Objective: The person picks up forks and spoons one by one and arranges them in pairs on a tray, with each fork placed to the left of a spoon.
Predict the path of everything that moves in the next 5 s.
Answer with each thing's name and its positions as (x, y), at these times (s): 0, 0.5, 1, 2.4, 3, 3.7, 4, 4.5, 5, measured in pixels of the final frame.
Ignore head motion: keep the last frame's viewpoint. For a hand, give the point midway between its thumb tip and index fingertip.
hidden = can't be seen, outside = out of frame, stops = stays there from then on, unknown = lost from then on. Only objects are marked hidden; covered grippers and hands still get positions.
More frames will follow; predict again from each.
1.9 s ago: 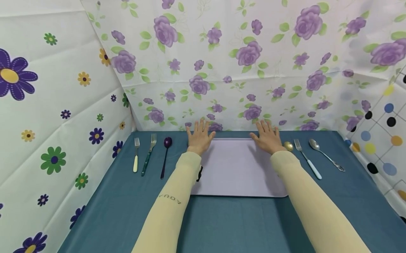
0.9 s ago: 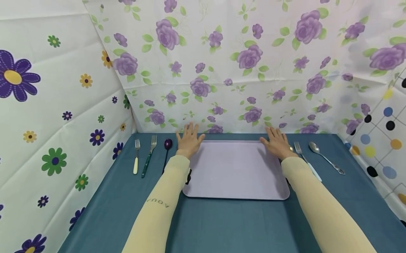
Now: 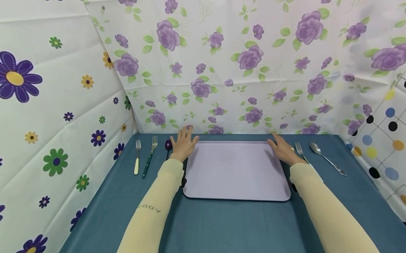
left hand: (192, 131) (190, 132) (185, 132) (173, 135) (168, 138) (160, 143) (159, 144) (158, 147) (155, 150)
right hand: (266, 136) (268, 139) (270, 141) (271, 148) (271, 151) (272, 155) stops

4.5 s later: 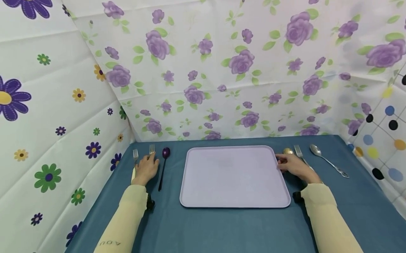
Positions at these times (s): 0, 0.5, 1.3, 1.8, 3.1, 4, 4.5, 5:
green-handled fork: (147, 166) (147, 165) (147, 166) (147, 166) (151, 162) (159, 161) (165, 160) (169, 160)
left hand: (155, 155) (151, 158) (148, 162) (149, 162) (154, 153) (161, 151) (165, 151) (170, 151)

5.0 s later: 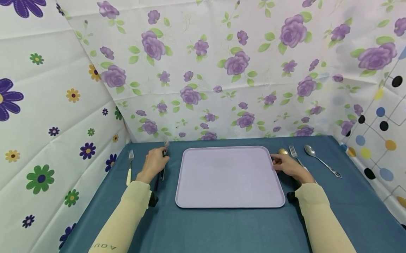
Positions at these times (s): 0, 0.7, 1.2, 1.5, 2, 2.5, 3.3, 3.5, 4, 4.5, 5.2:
green-handled fork: (165, 161) (170, 162) (173, 161) (174, 162) (179, 164) (184, 167) (189, 172) stops
left hand: (166, 151) (172, 153) (175, 153) (176, 154) (180, 157) (186, 159) (191, 164) (191, 164) (191, 165) (189, 171) (191, 168)

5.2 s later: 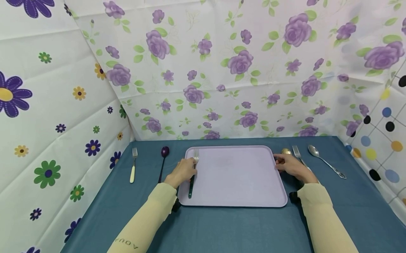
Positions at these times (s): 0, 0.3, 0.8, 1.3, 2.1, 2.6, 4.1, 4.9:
left hand: (194, 167) (194, 165) (189, 159) (180, 158) (168, 157) (164, 159) (163, 163) (169, 157)

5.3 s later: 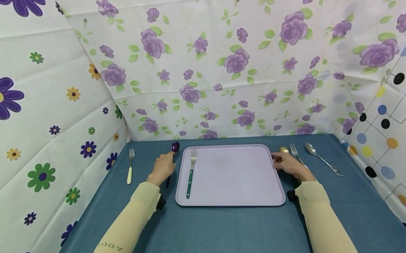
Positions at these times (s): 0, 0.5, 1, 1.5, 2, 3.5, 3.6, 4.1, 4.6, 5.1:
dark purple spoon: (171, 164) (175, 165) (180, 164) (184, 165) (190, 166) (198, 172) stops
left hand: (173, 157) (177, 157) (182, 156) (186, 156) (191, 158) (198, 163) (198, 163) (198, 164) stops

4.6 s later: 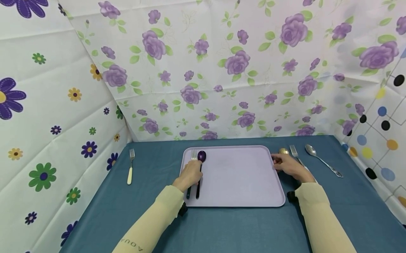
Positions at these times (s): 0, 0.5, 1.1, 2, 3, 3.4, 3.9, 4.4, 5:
left hand: (199, 166) (199, 167) (198, 168) (193, 159) (185, 155) (180, 151) (178, 150) (176, 151) (172, 151)

